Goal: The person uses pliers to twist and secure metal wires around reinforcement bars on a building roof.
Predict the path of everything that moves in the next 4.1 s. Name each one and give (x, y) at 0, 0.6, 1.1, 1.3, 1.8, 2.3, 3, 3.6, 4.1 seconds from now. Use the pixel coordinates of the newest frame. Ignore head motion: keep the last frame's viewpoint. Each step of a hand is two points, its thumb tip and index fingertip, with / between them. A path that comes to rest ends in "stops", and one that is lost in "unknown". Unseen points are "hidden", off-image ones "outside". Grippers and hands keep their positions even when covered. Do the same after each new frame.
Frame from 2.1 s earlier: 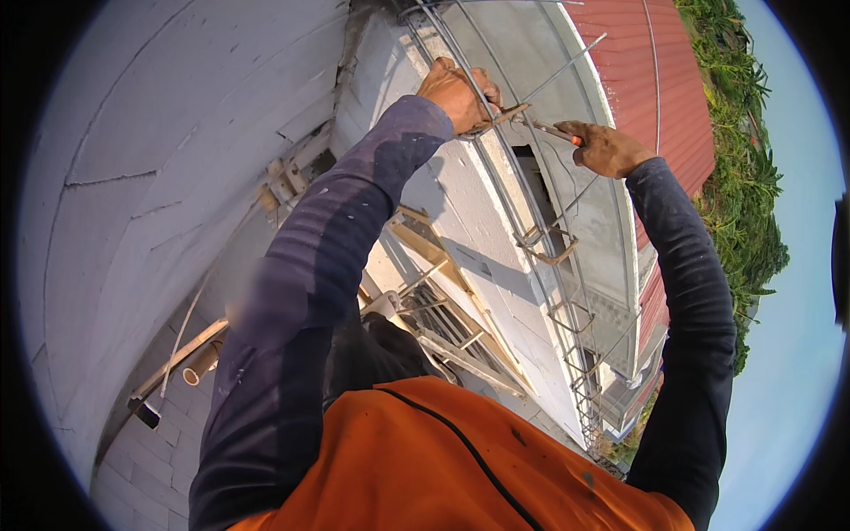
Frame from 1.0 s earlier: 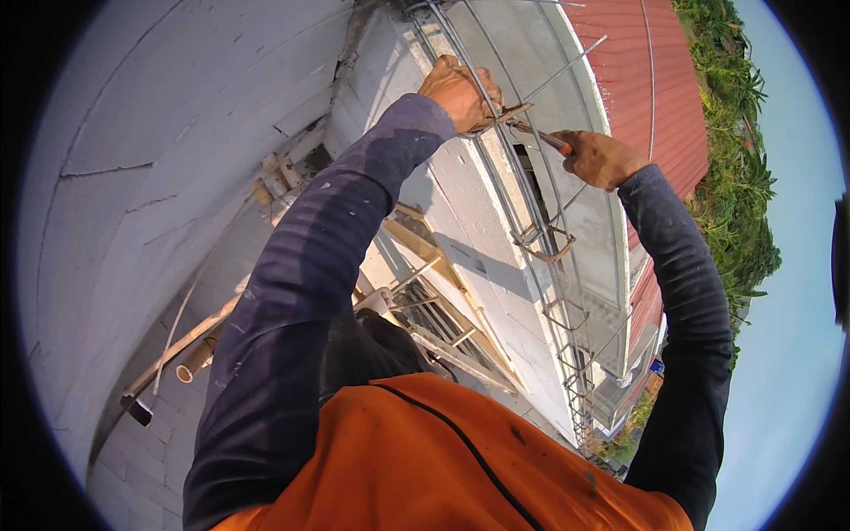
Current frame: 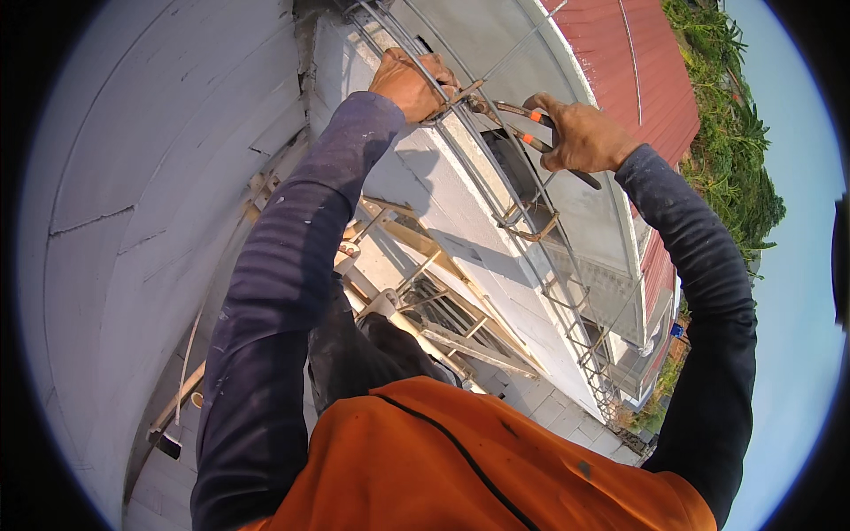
right hand: (551, 162)/(541, 117) (549, 117)/(537, 135) (551, 140)/(535, 157) (550, 176)/(547, 116) (560, 128)/(539, 164) (563, 149)/(561, 97) (550, 174)/(541, 132) (552, 140)/(541, 155) (544, 171)/(546, 130)

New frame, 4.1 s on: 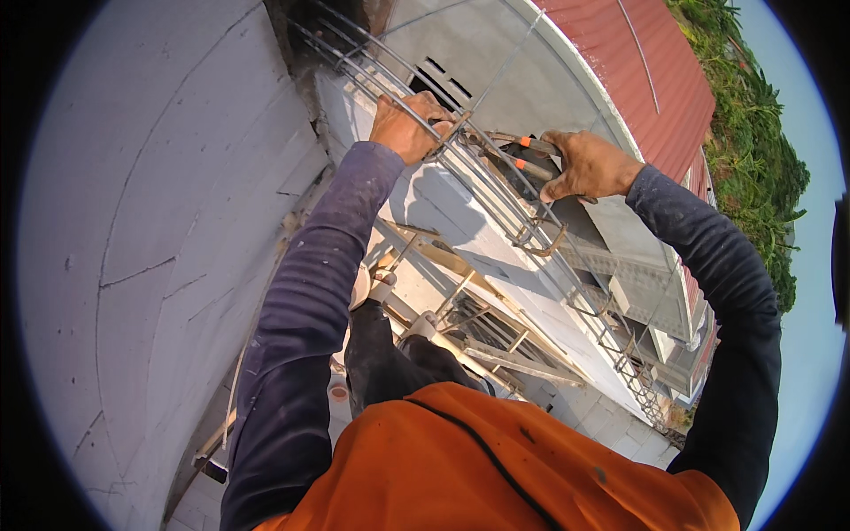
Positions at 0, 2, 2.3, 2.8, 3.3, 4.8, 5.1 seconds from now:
orange and black handled pliers: (522, 153) (523, 152) (525, 145) (571, 256) (441, 216) (513, 72) (552, 87)
short twisted tie wire: hidden hidden (471, 132) (436, 146) (436, 146) (471, 101) (493, 80)
left hand: (447, 127)/(442, 119) (448, 128)/(440, 120) (453, 128)/(443, 119) (425, 164)/(421, 141) (421, 160)/(420, 135) (427, 166)/(428, 143) (422, 164)/(422, 136)
right hand: (545, 188)/(542, 147) (551, 187)/(534, 144) (553, 150)/(549, 127) (584, 288)/(553, 267) (440, 225)/(424, 225) (537, 67)/(528, 61) (587, 129)/(569, 84)

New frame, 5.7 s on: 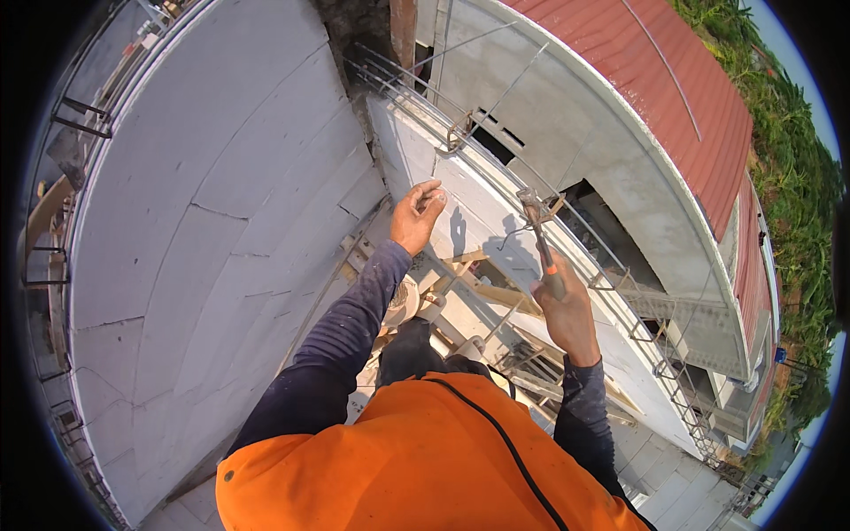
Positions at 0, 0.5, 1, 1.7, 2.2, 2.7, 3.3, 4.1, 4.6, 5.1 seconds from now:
orange and black handled pliers: (543, 248) (487, 265) (464, 277) (440, 229) (446, 194) (444, 209) (447, 208) (460, 192) (507, 247) (624, 267)
short twisted tie wire: (518, 223) (462, 246) (430, 253) (418, 138) hidden hidden hidden hidden hidden hidden
left hand: (446, 198)/(437, 184) (463, 253)/(458, 248) (422, 257)/(412, 263) (409, 127)/(417, 134) (423, 131)/(430, 122) (422, 132)/(430, 123) (426, 130)/(431, 124) (428, 130)/(431, 125) (431, 145)/(440, 133) (430, 159)/(448, 138)
right hand: (536, 288)/(545, 249) (500, 298)/(502, 268) (472, 297)/(474, 266) (442, 229)/(426, 235) (444, 203)/(428, 202) (456, 233)/(461, 208) (463, 235)/(470, 228) (473, 220)/(479, 213) (499, 269)/(508, 255) (613, 256)/(619, 249)

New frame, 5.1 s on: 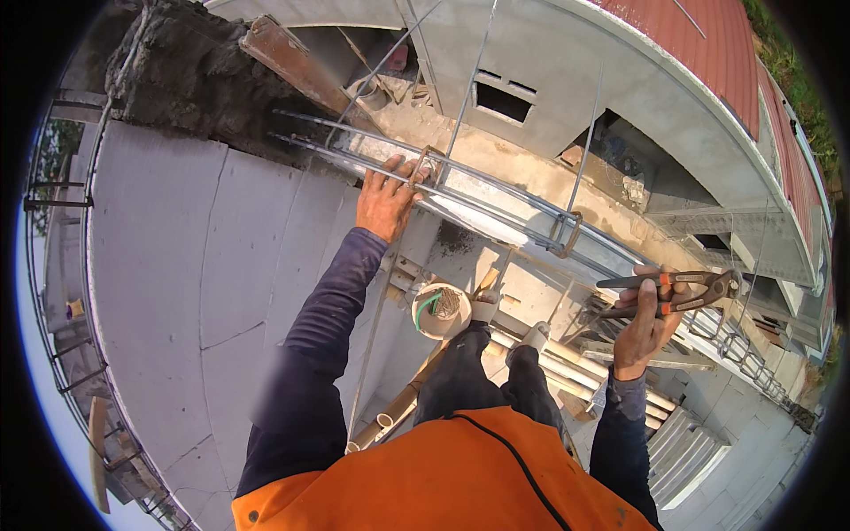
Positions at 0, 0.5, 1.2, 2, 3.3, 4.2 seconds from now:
orange and black handled pliers: (668, 292) (693, 287) (609, 271) (729, 282) (736, 340) (654, 416)
short twisted tie wire: hidden hidden (382, 282) (433, 348) (512, 407) (660, 380)
left hand: (417, 196)/(426, 167) (419, 185)/(429, 160) (369, 294)/(380, 281) (431, 358)/(446, 348) (500, 404)/(506, 413) (654, 375)/(634, 352)
right hand: (653, 282)/(661, 264) (672, 266)/(682, 253) (619, 247)/(629, 239) (773, 267)/(756, 239) (757, 320)/(754, 322) (667, 407)/(646, 398)

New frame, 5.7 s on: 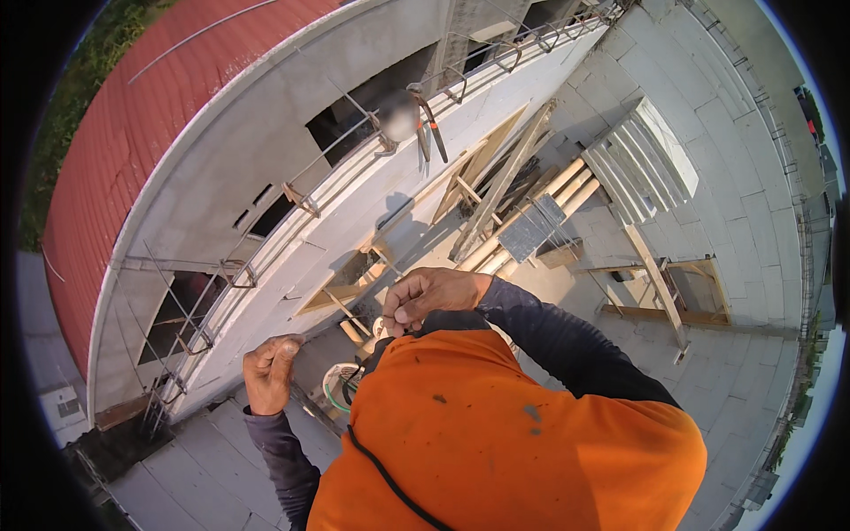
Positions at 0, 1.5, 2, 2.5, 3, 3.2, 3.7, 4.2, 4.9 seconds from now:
long thin tie wire: hidden hidden hidden hidden hidden outside (223, 403) (321, 201) (403, 160)
left hand: (290, 343)/(297, 345) outside unknown
right hand: (399, 314)/(388, 323) (176, 350)/(163, 331) (202, 311)/(197, 291) (208, 313)/(203, 292) (192, 355)/(187, 337) (183, 443)/(179, 419) (266, 360)/(274, 346) (516, 91)/(497, 87) (499, 112)/(484, 121)

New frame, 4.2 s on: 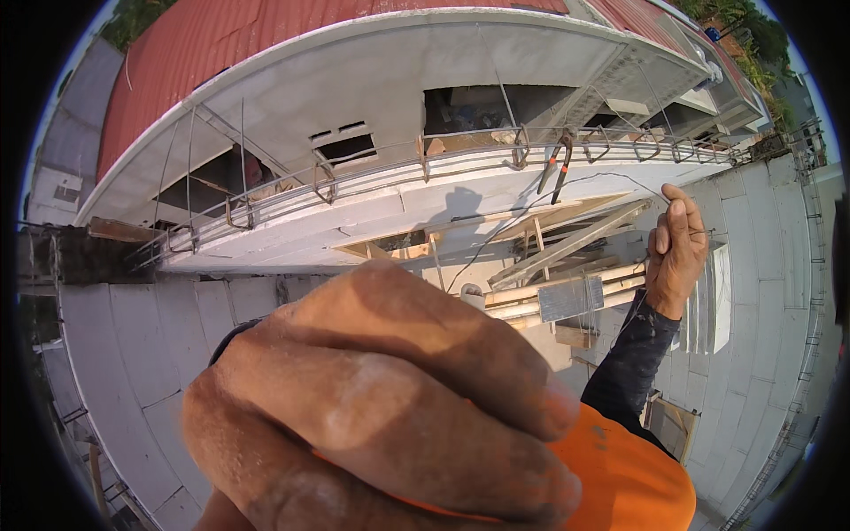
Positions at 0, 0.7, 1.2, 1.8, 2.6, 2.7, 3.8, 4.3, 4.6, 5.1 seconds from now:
long thin tie wire: (545, 196) (566, 196) (463, 270) (662, 96) (678, 100) (663, 103) (595, 197) (606, 190) (613, 186) (626, 177)
short metal rod: hidden hidden hidden hidden hidden hidden hidden (582, 285) (575, 294) (616, 285)
left hand: outside/(481, 500) (525, 311)/(507, 267) (335, 273)/(336, 275) (525, 143)/(525, 143) (612, 137)/(607, 133) (611, 143)/(606, 138) (617, 140)/(604, 128) unknown
right hand: (673, 206)/(659, 191) (645, 208)/(628, 205) (582, 282)/(579, 288) (692, 236)/(683, 233) (684, 174)/(676, 175) (662, 176)/(654, 178) (583, 289)/(577, 288) (570, 287)/(572, 285) (571, 291)/(571, 294) (612, 286)/(610, 288)

